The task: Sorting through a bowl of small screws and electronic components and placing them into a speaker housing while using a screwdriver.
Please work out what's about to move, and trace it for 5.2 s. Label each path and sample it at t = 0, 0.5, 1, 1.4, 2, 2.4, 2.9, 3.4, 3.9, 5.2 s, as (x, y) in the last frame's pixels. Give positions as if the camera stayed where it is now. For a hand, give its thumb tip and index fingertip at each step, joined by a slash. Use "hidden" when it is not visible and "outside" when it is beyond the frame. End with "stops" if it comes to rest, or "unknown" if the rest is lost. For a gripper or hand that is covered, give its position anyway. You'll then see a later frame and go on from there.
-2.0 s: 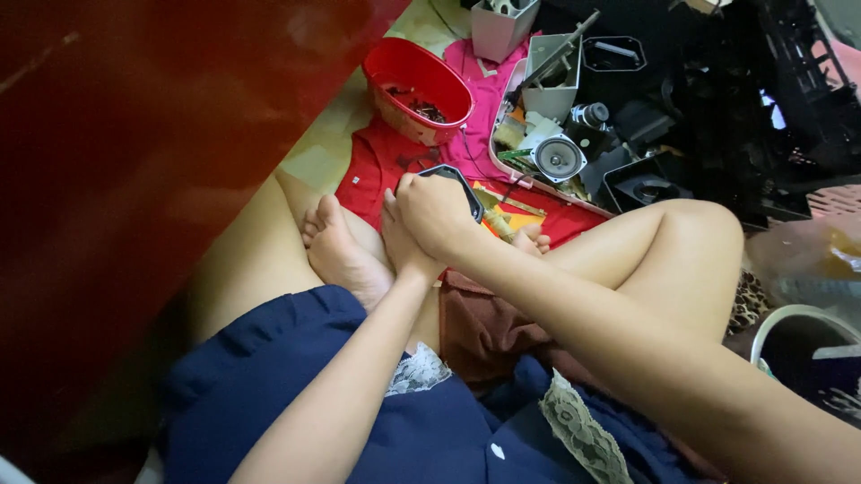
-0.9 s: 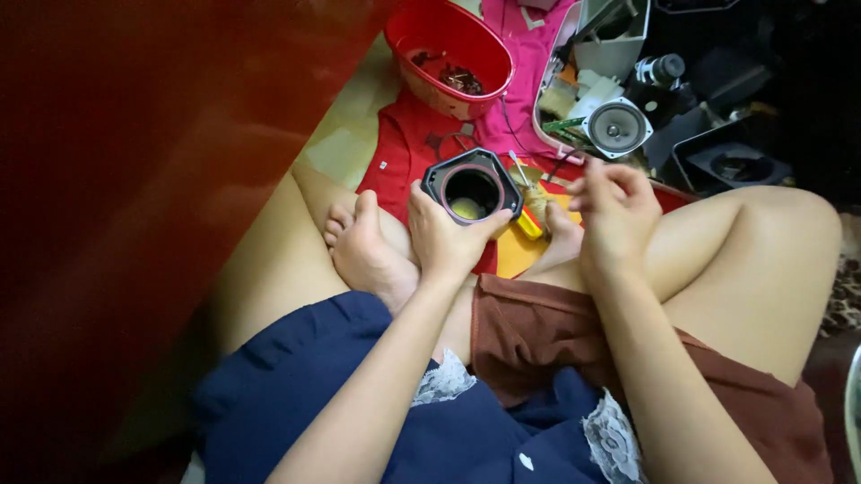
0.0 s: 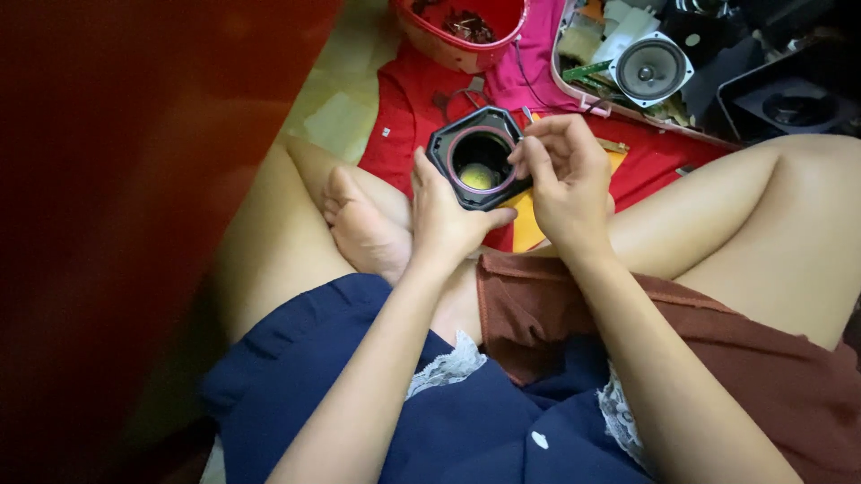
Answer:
yellow and red screwdriver: hidden hidden hidden hidden hidden hidden hidden hidden (541, 187) (514, 92)
left hand: (512, 214)/(420, 147) (479, 203)/(422, 144) (476, 209)/(422, 143) (478, 210)/(422, 145) (480, 206)/(422, 145) (480, 207)/(420, 147) (489, 202)/(421, 145) (498, 212)/(426, 147) (498, 209)/(422, 144) (504, 207)/(418, 142)
right hand: (529, 139)/(527, 129) (472, 186)/(482, 186) (471, 196)/(478, 195) (472, 198)/(473, 193) (472, 200)/(471, 193) (471, 201)/(470, 194) (470, 199)/(469, 193) (518, 140)/(523, 144) (548, 192)/(556, 164) (516, 111)/(538, 84)

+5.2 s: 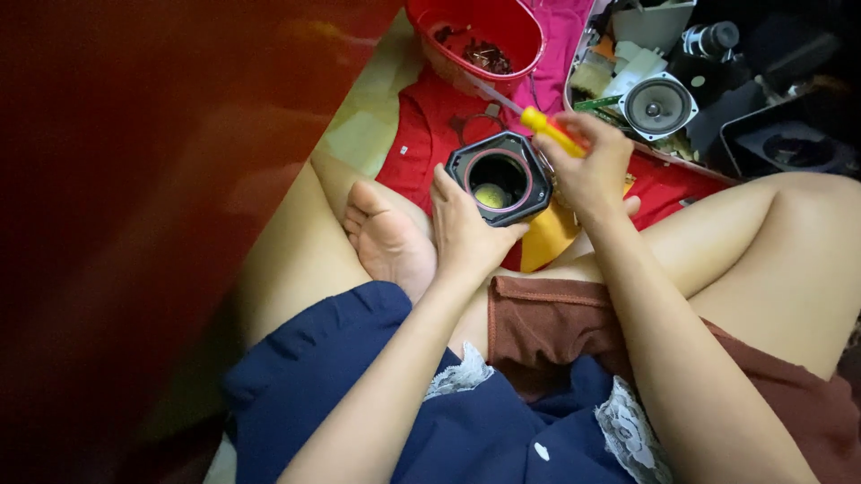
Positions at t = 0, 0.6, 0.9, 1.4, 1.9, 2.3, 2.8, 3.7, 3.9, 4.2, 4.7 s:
black octagonal speaker housing: (496, 179) (520, 176) (520, 176) (528, 185) (509, 179) (509, 178) (508, 178) (506, 191) stops
yellow and red screwdriver: (535, 121) (623, 136) (643, 138) (705, 136) (660, 125) (647, 130) (621, 122) (622, 133) (613, 132) (609, 132) (601, 142)
left hand: (520, 229)/(439, 163) (533, 171)/(506, 218) (565, 145)/(549, 194) (566, 199)/(547, 165) (557, 206)/(532, 156) (554, 204)/(529, 153) (554, 206)/(529, 155) (611, 166)/(587, 134) (607, 164)/(588, 140) (622, 168)/(602, 127) (614, 176)/(602, 137)
right hand: (535, 139)/(557, 114) (659, 140)/(646, 157) (674, 152)/(666, 149) (787, 82)/(788, 70) (692, 77)/(685, 75) (675, 86)/(666, 84) (595, 116)/(618, 102) (587, 121)/(645, 114) (617, 159)/(638, 49) (597, 128)/(649, 82) (610, 159)/(630, 111)

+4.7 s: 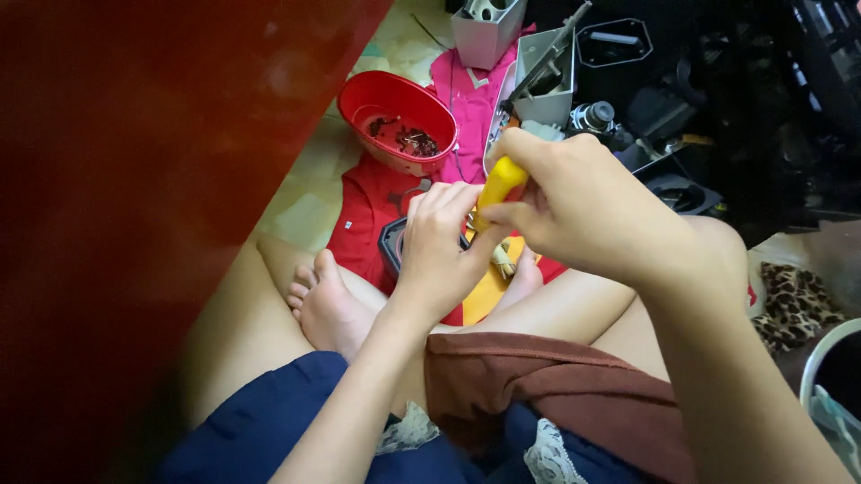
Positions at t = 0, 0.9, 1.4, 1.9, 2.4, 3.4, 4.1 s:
yellow and red screwdriver: (491, 203) (520, 192) (510, 198) (515, 190) (517, 206) (520, 197) (506, 197)
left hand: (508, 228)/(495, 197) (542, 207)/(536, 192) (541, 209)/(524, 208) (541, 211)/(529, 200) (545, 221)/(534, 203) (544, 227)/(536, 197) (533, 207)/(515, 207)
right hand: (496, 217)/(504, 179) (497, 204)/(546, 173) (479, 201)/(551, 198) (484, 187)/(556, 186) (497, 192)/(565, 207) (501, 188)/(568, 183) (489, 172)/(565, 189)

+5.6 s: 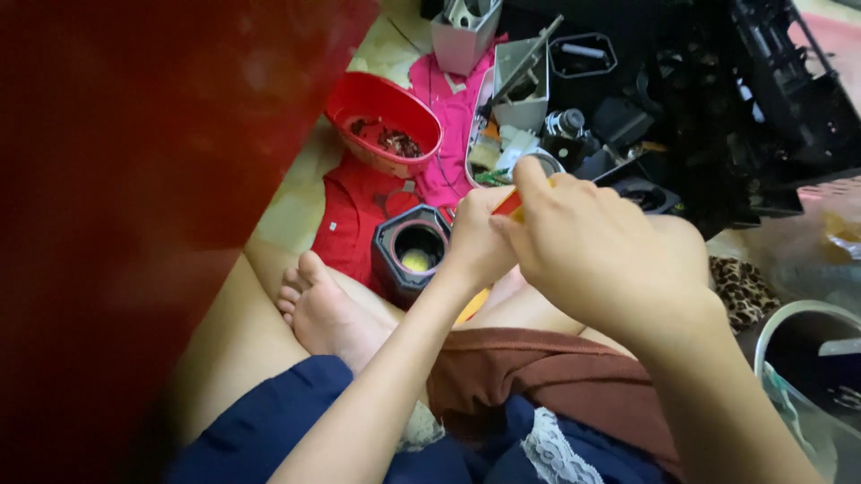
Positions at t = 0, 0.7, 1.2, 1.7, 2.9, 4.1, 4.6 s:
yellow and red screwdriver: (504, 208) (501, 202) (504, 208) (513, 211) (487, 212) (489, 222) (498, 226)
left hand: (530, 222)/(523, 225) (512, 204)/(514, 217) (523, 224)/(530, 209) (531, 225)/(529, 220) (503, 234)/(504, 226) (510, 240)/(498, 243) (523, 238)/(505, 234)
right hand: (508, 224)/(546, 208) (498, 200)/(549, 200) (509, 212)/(549, 193) (511, 181)/(568, 191) (484, 209)/(526, 198) (477, 219)/(542, 223) (488, 197)/(555, 217)

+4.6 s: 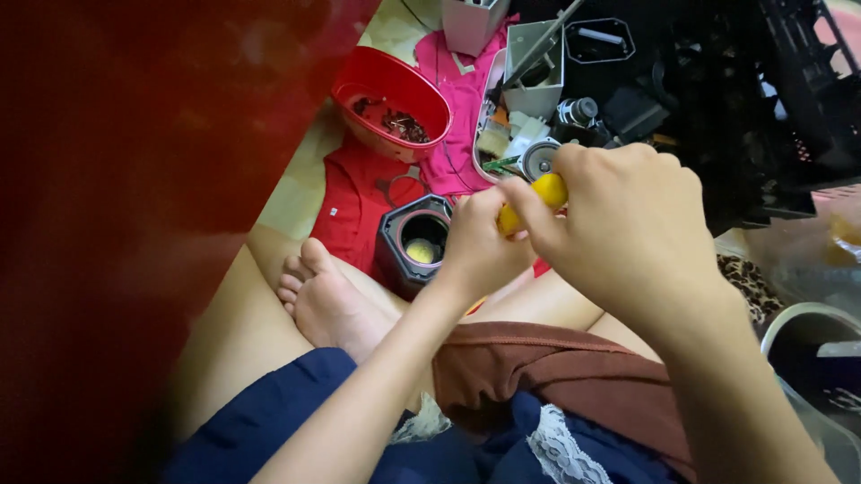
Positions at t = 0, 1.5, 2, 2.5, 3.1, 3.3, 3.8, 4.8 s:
yellow and red screwdriver: (517, 214) (511, 211) (528, 211) (501, 211) (507, 212) (506, 195) (509, 216) (585, 159)
left hand: (540, 227)/(521, 223) (520, 226)/(521, 223) (548, 229)/(544, 215) (523, 224)/(520, 222) (533, 226)/(525, 221) (531, 214)/(535, 193) (537, 231)/(536, 213) (440, 265)/(400, 206)
right hand: (512, 183)/(581, 207) (509, 209)/(556, 201) (509, 196)/(575, 215) (510, 224)/(533, 189) (495, 221)/(556, 238) (498, 194)/(533, 164) (508, 192)/(565, 202) (666, 124)/(672, 148)

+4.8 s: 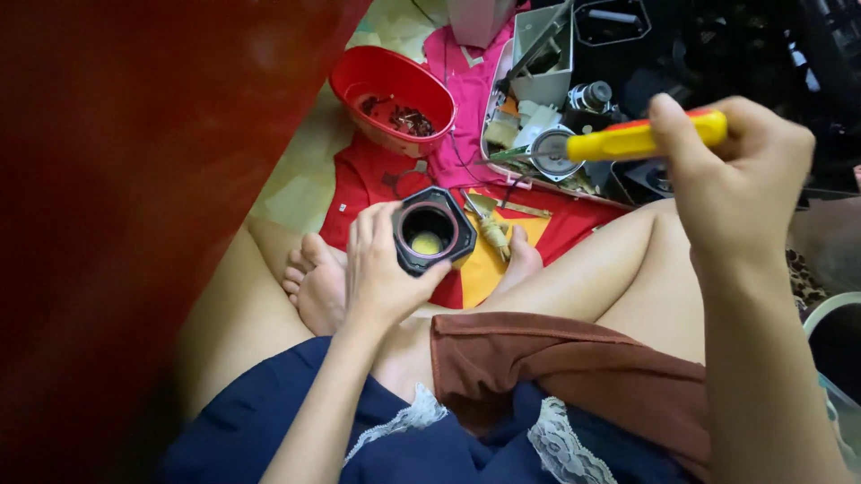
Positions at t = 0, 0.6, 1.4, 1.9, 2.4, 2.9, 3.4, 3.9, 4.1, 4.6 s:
black octagonal speaker housing: (433, 231) (435, 236) (439, 213) (437, 212) (438, 211) (434, 212) (412, 198) stops
yellow and red screwdriver: (583, 148) (536, 212) (503, 212) (495, 214) (490, 216) (462, 205) (454, 194) (462, 197) stops
left hand: (443, 262)/(400, 205) (427, 293)/(402, 197) (453, 264)/(394, 184) (449, 262)/(392, 184) (451, 263)/(392, 182) (456, 259)/(390, 181) (480, 200)/(463, 164) (482, 214)/(465, 168) (484, 214)/(467, 170) (478, 219)/(465, 173)
right hand: (665, 106)/(674, 131) (594, 168)/(603, 183) (531, 172)/(554, 180) (521, 175)/(546, 179) (512, 175)/(540, 182) (458, 171)/(511, 178) (455, 207)/(457, 147) (487, 180)/(507, 158) (501, 200)/(496, 137) (459, 195)/(525, 174)

